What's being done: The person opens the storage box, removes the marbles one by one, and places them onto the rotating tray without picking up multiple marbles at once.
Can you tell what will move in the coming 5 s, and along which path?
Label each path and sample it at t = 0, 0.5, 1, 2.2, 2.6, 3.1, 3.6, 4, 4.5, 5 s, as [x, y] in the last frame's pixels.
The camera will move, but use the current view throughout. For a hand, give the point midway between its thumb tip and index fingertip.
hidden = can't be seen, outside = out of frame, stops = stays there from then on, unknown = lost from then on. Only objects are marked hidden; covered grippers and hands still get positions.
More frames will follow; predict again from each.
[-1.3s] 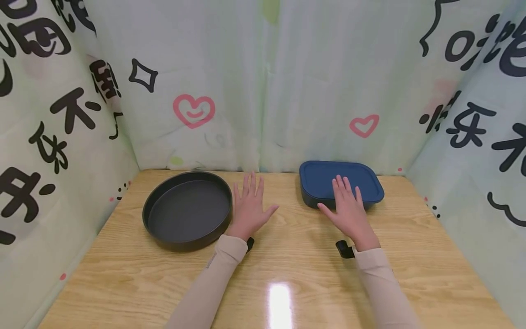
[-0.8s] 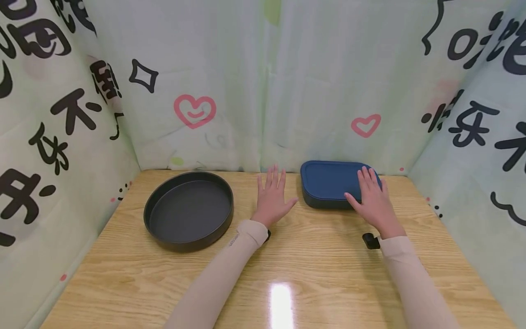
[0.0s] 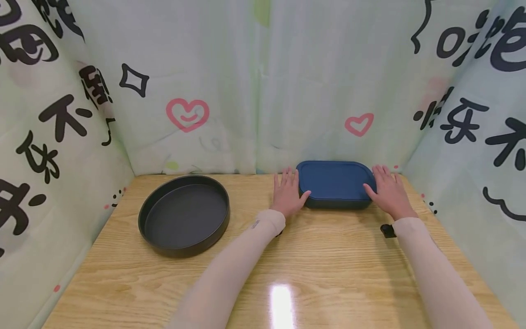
blue storage box: [336, 195] [336, 195] [334, 196] [314, 207] [307, 211] [305, 213] [304, 214] [297, 219] stops
blue box lid: [338, 181] [338, 181] [335, 181] [314, 194] [307, 198] [305, 201] [304, 204] [297, 209] stops
right hand: [372, 176] [371, 180] [372, 181] [353, 194] [347, 200] [334, 191] [329, 191] [330, 204] [332, 216] [323, 206]

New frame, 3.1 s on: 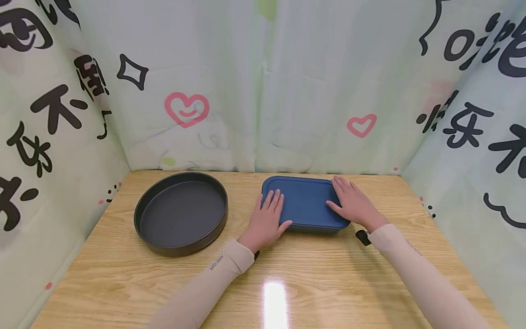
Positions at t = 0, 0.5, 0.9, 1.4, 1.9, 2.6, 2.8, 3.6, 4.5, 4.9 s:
blue storage box: [305, 214] [304, 215] [297, 219] [297, 221] [296, 220] [289, 219] stops
blue box lid: [306, 202] [304, 204] [297, 209] [298, 210] [296, 211] [289, 209] stops
left hand: [293, 207] [295, 210] [279, 194] [280, 188] [285, 202] [279, 198] [278, 196] [269, 218] [272, 227] unknown
right hand: [334, 192] [329, 191] [330, 206] [332, 217] [323, 207] [315, 212] unknown

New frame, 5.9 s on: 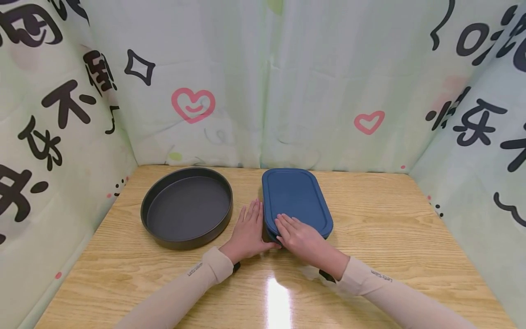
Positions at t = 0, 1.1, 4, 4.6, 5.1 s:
blue box lid: [296, 202] [307, 163] [375, 203] stops
right hand: [284, 229] [330, 168] [411, 185] [338, 189] [321, 199]

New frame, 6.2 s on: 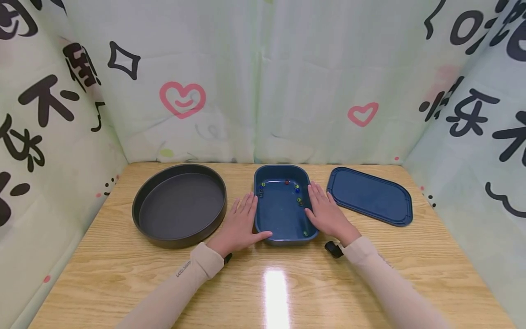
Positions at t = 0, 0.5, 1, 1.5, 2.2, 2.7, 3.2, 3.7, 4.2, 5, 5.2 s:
dark glass marble: [300, 204] [300, 204] [300, 204] [300, 204] [300, 204] [300, 204] [300, 206] [300, 205] [297, 195] [295, 193] [289, 190]
left hand: [271, 213] [271, 213] [283, 185] [305, 174] [309, 195] [309, 200] [309, 201] [309, 201] [305, 191] [303, 192] [296, 189]

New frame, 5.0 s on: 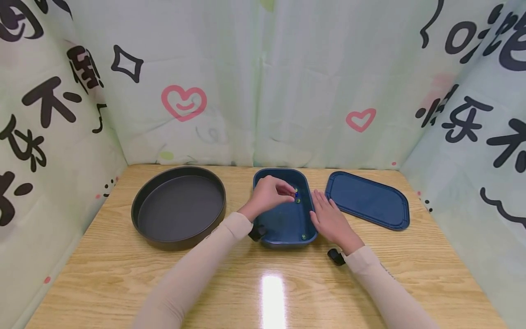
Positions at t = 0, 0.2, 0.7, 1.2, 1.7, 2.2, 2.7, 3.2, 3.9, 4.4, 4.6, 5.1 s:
dark glass marble: [294, 196] [288, 192] [241, 172] [209, 171] [198, 178] [193, 191] stops
left hand: [302, 195] [295, 192] [252, 174] [220, 171] [208, 178] [202, 189] [203, 191] [202, 191] [239, 171] [276, 183] [286, 183] [306, 188]

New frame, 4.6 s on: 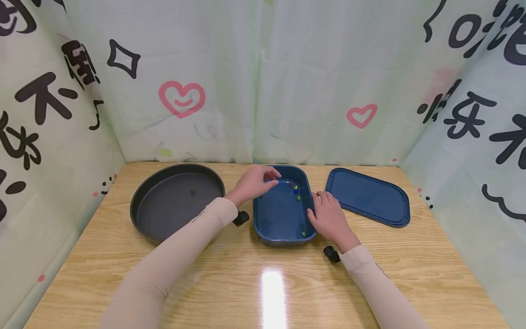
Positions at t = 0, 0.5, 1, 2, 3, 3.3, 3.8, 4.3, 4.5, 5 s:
yellow-green glass marble: [298, 197] [298, 197] [298, 197] [298, 199] [298, 189] [298, 186] [286, 176] [232, 167] [215, 165] [186, 169]
left hand: [286, 180] [306, 185] [308, 195] [307, 196] [305, 187] [306, 185] [294, 177] [243, 167] [225, 167] [197, 169]

